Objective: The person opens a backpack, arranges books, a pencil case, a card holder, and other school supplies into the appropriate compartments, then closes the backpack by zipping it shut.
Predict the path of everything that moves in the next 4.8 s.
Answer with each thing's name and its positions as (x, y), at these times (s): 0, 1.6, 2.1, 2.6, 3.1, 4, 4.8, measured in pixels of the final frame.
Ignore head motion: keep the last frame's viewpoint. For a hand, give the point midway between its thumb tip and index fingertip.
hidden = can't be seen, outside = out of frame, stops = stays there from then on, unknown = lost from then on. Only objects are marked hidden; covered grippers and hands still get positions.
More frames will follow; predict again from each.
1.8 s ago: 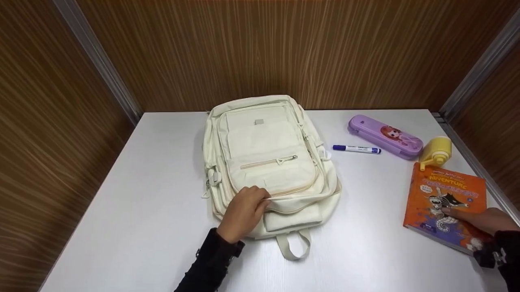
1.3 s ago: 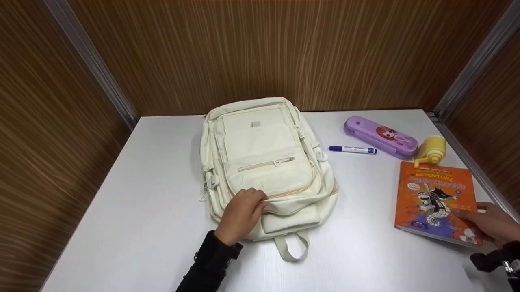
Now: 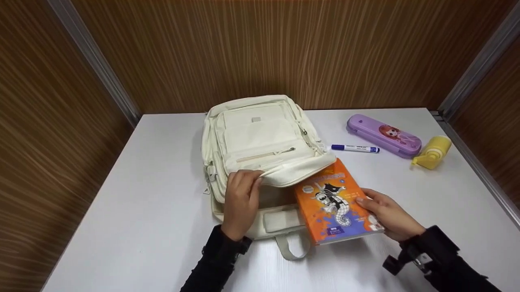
left hand: (268, 173) (266, 172) (264, 172) (265, 173) (275, 201) (240, 184) (256, 188)

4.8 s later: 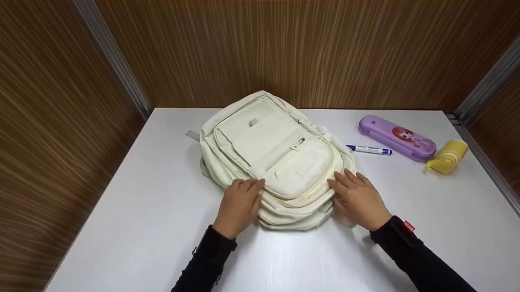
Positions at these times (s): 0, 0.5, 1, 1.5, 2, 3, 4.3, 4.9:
left hand: (266, 185) (251, 173) (255, 181) (275, 194) (268, 186) stops
right hand: (332, 189) (297, 215) (311, 206) (335, 182) (322, 188) (273, 215) (292, 212) (306, 209)

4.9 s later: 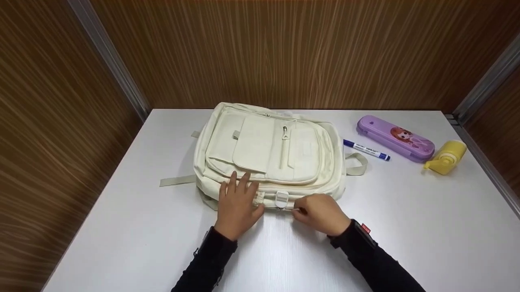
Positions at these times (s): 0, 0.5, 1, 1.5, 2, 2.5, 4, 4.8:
cream backpack: (268, 158) (267, 158) (264, 158) (264, 159) (264, 159) (263, 159) (259, 160) (257, 161)
left hand: (264, 191) (255, 191) (249, 190) (248, 190) (248, 190) (277, 200) (272, 212) (276, 207)
right hand: (303, 211) (327, 205) (344, 196) (325, 207) (304, 219) (313, 222) (332, 200) (335, 200)

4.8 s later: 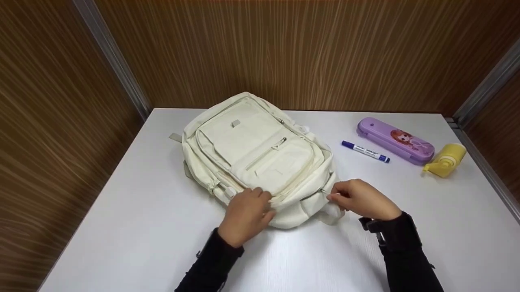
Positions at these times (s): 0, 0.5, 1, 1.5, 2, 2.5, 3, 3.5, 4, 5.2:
left hand: (276, 206) (289, 196) (284, 205) (249, 207) (240, 198) (287, 201) (289, 210) (285, 217) (283, 213) (285, 218)
right hand: (335, 200) (338, 193) (346, 181) (352, 185) (334, 195) (328, 190) (328, 175) (325, 158) (321, 154) (313, 149)

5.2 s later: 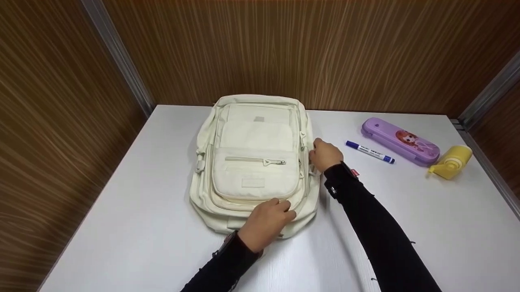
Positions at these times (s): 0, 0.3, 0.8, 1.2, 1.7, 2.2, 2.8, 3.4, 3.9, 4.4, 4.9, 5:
cream backpack: (256, 165) (256, 165) (261, 166) (261, 165) (264, 165) (265, 165) (266, 165) (268, 164) (273, 162) (275, 161) stops
left hand: (289, 217) (280, 217) (258, 216) (273, 214) (266, 215) (255, 209) (243, 199) (251, 202) (269, 203) (282, 200) (264, 194) (254, 191)
right hand: (318, 149) (322, 157) (324, 173) (311, 154) (318, 166) (325, 163) (322, 167) (312, 188) (299, 206) (305, 204) (303, 196) (295, 198)

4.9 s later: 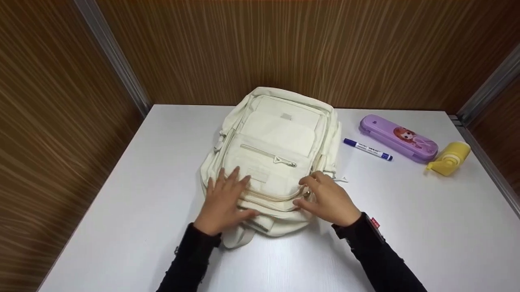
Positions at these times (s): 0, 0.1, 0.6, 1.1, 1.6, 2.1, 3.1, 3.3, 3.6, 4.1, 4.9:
cream backpack: (272, 159) (273, 159) (272, 159) (274, 160) (277, 160) (281, 159) (280, 159) (280, 159) (281, 158) (286, 154) (287, 156)
left hand: (260, 193) (250, 191) (250, 192) (261, 202) (281, 209) (296, 210) (274, 209) (274, 209) (276, 207) (294, 204) (260, 179)
right hand: (300, 195) (291, 197) (285, 207) (307, 202) (331, 187) (347, 169) (357, 180) (358, 186) (345, 197) (309, 211) (311, 210)

